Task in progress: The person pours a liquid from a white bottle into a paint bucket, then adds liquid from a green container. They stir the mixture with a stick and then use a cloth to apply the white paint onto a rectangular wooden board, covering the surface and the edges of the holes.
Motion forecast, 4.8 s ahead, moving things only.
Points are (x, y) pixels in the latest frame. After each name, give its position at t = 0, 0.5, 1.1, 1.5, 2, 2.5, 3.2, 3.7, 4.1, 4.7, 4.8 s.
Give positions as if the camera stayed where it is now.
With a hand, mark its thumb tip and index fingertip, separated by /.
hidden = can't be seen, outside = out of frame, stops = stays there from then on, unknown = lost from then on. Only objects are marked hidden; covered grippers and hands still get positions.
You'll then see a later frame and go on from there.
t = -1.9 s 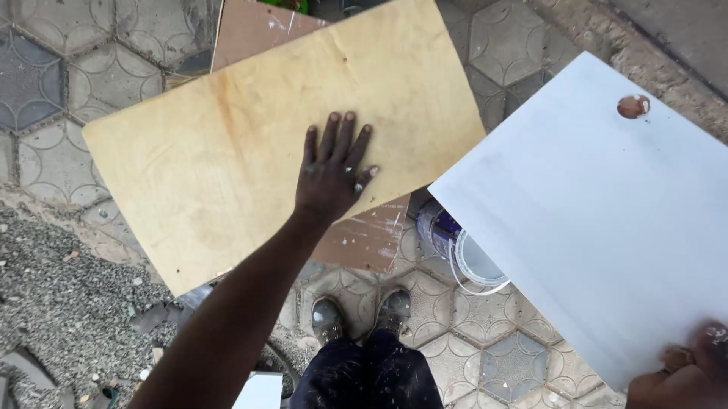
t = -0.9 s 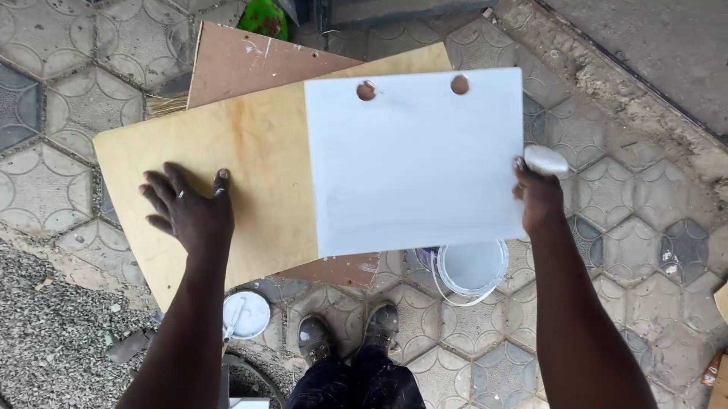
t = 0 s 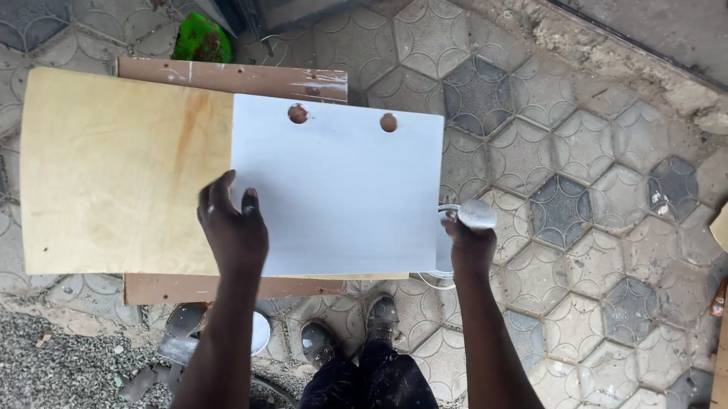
paintbrush with white-coated bristles: (474, 219) (468, 255) (442, 256) (443, 248) (446, 148) (439, 132) (448, 128) (435, 260) (465, 102) (438, 227) (437, 228)
left hand: (252, 192)/(241, 178) (376, 172)/(366, 209) (366, 151)/(360, 200) (370, 151)/(362, 195) (384, 174)/(364, 209) (388, 176)/(367, 209) (390, 171)/(369, 203) (388, 168)/(364, 201) (380, 162)/(364, 205) (364, 151)/(368, 202) (367, 155)/(369, 199)
right hand: (447, 212)/(453, 213) (483, 254)/(472, 250) (445, 259)/(444, 250) (450, 246)/(444, 246) (453, 157)/(447, 156) (445, 133)/(441, 131) (450, 132)/(453, 136) (436, 271)/(426, 258) (473, 92)/(476, 92) (438, 230)/(436, 228) (437, 228)/(434, 231)

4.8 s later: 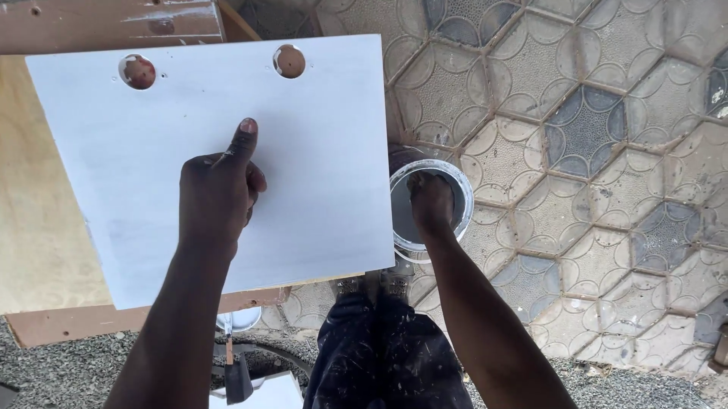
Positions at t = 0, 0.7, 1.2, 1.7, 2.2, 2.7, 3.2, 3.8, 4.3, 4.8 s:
paintbrush with white-coated bristles: (416, 182) (408, 204) (401, 218) (392, 215) (392, 205) (403, 221) (427, 220) (386, 164) (392, 236) (391, 148)
left hand: (247, 121)/(266, 188) (299, 115)/(307, 184) (302, 113)/(299, 186) (303, 114)/(297, 185) (302, 115)/(295, 184) (307, 112)/(295, 189) (308, 117)/(297, 189) (308, 112)/(297, 185) (312, 116)/(294, 187) (310, 112)/(289, 184)
right hand: (415, 183)/(413, 185) (416, 205)/(412, 200) (407, 211)/(400, 209) (396, 211)/(393, 217) (398, 196)/(401, 200) (404, 210)/(398, 214) (445, 219)/(426, 198) (399, 173)/(396, 171) (405, 233)/(405, 234) (400, 148)/(399, 161)

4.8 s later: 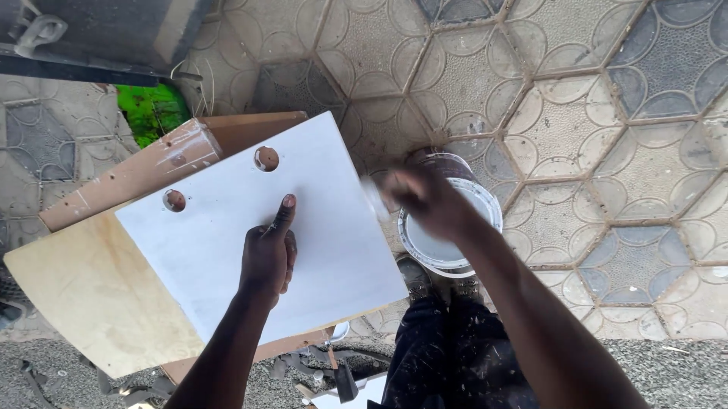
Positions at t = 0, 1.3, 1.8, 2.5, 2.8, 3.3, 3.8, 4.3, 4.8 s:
paintbrush with white-coated bristles: (379, 195) (364, 249) (297, 72) (400, 153) (379, 183) (402, 168) (372, 182) (433, 320) (424, 242)
left hand: (290, 195)/(286, 262) (289, 201)/(293, 264) (286, 199)/(275, 263) (285, 196)/(290, 262) (284, 192)/(290, 259) (285, 193)/(290, 257) (282, 194)/(287, 256) (279, 195)/(289, 256) (283, 225)/(299, 264)
right hand: (386, 194)/(391, 204) (375, 255)/(360, 253) (303, 81)/(291, 69) (411, 156)/(406, 149) (384, 176)/(382, 172) (409, 165)/(400, 154) (362, 170)/(345, 169) (428, 306)/(420, 308) (434, 240)/(427, 231)

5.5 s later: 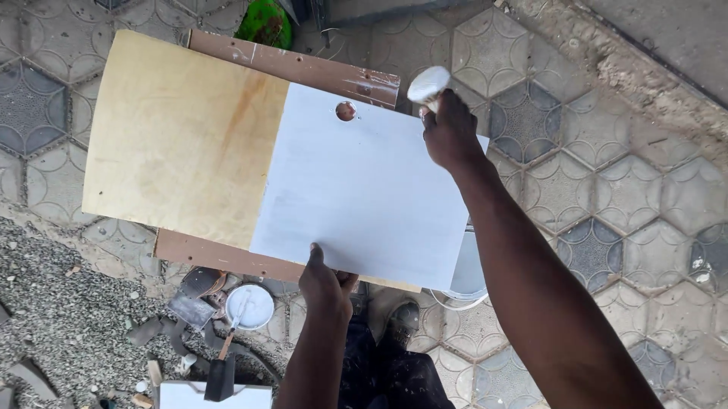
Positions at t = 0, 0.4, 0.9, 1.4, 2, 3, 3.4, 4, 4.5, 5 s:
white painted board with two holes: (369, 190) (367, 196) (373, 205) (366, 202) (318, 166) (354, 176) (358, 174) (351, 168) stops
paintbrush with white-coated bristles: (430, 89) (453, 118) (471, 260) (471, 248) (427, 172) (443, 184) (476, 214) (459, 247) (459, 243) (449, 260)
left hand: (315, 240)/(326, 257) (285, 226)/(294, 233) (318, 140)/(310, 159) (354, 167)/(318, 145) (280, 140)/(237, 137) (272, 169)/(268, 161) (288, 174)/(277, 162) (453, 318)/(444, 290) (437, 304)/(425, 285) (438, 292)/(431, 255)
right hand: (427, 110)/(436, 100) (454, 150)/(461, 139) (457, 270)/(455, 275) (463, 258)/(457, 254) (424, 179)/(409, 170) (431, 192)/(419, 189) (471, 224)/(468, 218) (455, 245)/(453, 246) (454, 244)/(453, 247) (456, 259)/(453, 258)

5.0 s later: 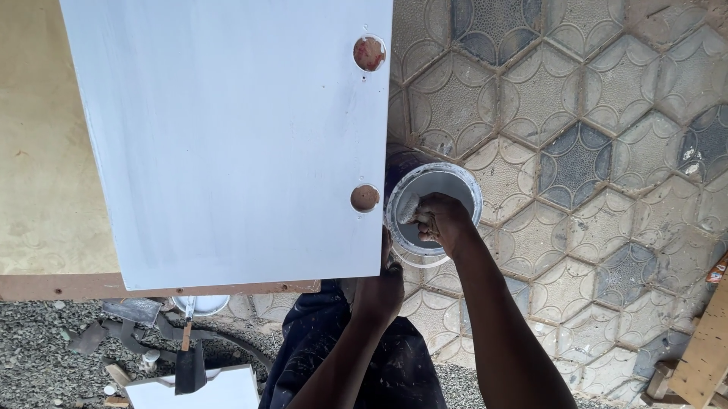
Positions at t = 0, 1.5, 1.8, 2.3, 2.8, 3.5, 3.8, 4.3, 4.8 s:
paintbrush with white-coated bristles: (412, 211) (424, 185) (424, 183) (422, 213) (413, 225) (420, 220) (402, 242) (388, 292) (389, 137)
left hand: (395, 265)/(382, 216) (388, 255)/(385, 236) (383, 256)/(377, 242) (385, 253)/(377, 233) (388, 253)/(379, 229) (408, 269)/(404, 284) (287, 77)/(260, 134) (282, 74)/(251, 132) (295, 74)/(249, 127)
right hand: (419, 209)/(416, 207) (420, 189)/(419, 190) (420, 186)/(420, 187) (432, 206)/(426, 207) (420, 214)/(417, 215) (435, 226)/(418, 212) (412, 239)/(406, 229) (398, 292)/(392, 284) (400, 137)/(400, 144)

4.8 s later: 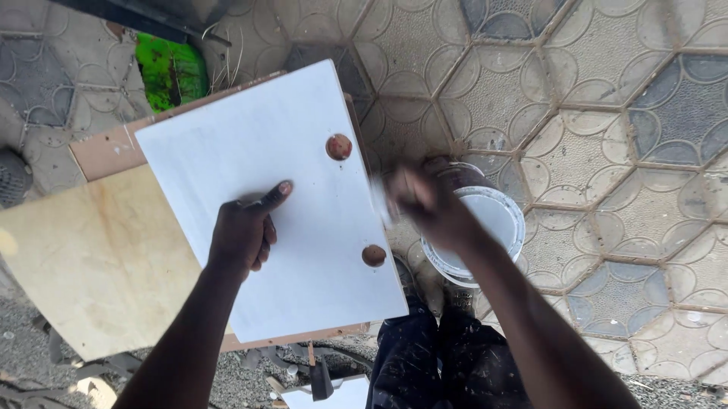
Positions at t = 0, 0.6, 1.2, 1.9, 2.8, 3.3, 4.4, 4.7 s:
paintbrush with white-coated bristles: (386, 200) (382, 183) (358, 149) (329, 107) (326, 181) (341, 299) (422, 311) (409, 281)
left hand: (292, 182)/(268, 235) (291, 181)/(266, 239) (281, 184)/(257, 242) (277, 184)/(250, 244) (272, 185)/(262, 242) (272, 184)/(257, 242) (290, 181)/(274, 235) (289, 182)/(273, 238)
right hand: (395, 197)/(397, 203) (387, 178)/(396, 182) unknown

